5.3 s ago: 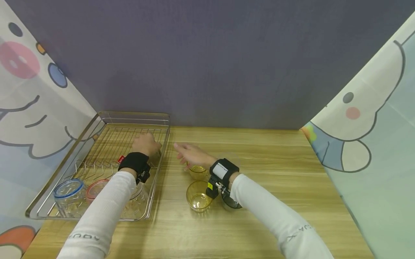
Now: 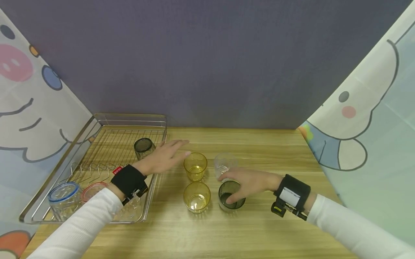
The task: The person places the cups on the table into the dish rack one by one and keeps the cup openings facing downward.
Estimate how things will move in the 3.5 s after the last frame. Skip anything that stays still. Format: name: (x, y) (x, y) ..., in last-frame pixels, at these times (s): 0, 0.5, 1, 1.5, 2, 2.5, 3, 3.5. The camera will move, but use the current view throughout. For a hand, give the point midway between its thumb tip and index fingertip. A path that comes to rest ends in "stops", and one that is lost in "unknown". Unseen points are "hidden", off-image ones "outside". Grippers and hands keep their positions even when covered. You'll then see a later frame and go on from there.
tall smoky gray glass: (231, 196) (230, 201) (236, 201) (246, 199) (247, 196) (247, 186) (245, 172) (242, 159)

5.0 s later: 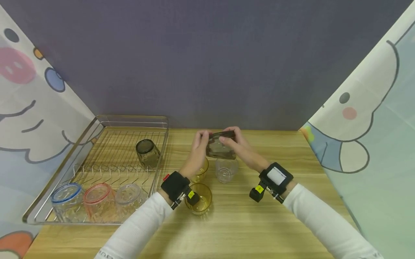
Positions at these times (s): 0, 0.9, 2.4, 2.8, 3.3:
tall smoky gray glass: (221, 145) (213, 145) (181, 136) (170, 132) (158, 127)
left hand: (210, 133) (202, 132) (166, 124) (154, 120) (142, 111)
right hand: (222, 135) (223, 133) (261, 116) (261, 113) (250, 112)

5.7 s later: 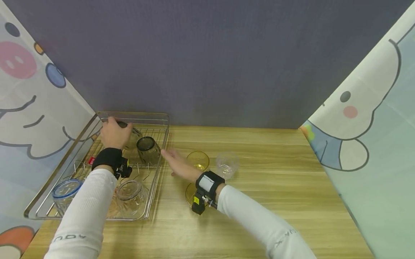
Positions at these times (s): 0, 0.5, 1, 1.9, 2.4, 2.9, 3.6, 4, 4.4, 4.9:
tall smoky gray glass: hidden (130, 145) (129, 148) (129, 149) (121, 146) stops

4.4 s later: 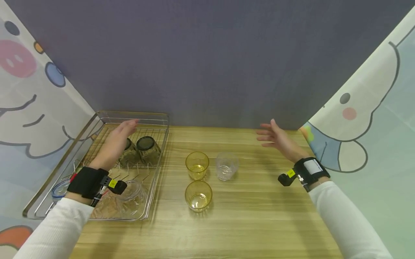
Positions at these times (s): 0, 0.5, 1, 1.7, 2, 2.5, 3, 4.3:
small clear glass: (226, 167) (226, 167) (226, 167) (226, 167) (225, 167) (226, 169) (237, 168) (238, 149)
left hand: (130, 121) (156, 127) (171, 132) (172, 132) (172, 131) (170, 130) (166, 127) (175, 108)
right hand: (268, 122) (269, 142) (263, 149) (220, 162) (218, 169) (220, 172) (233, 174) (236, 143)

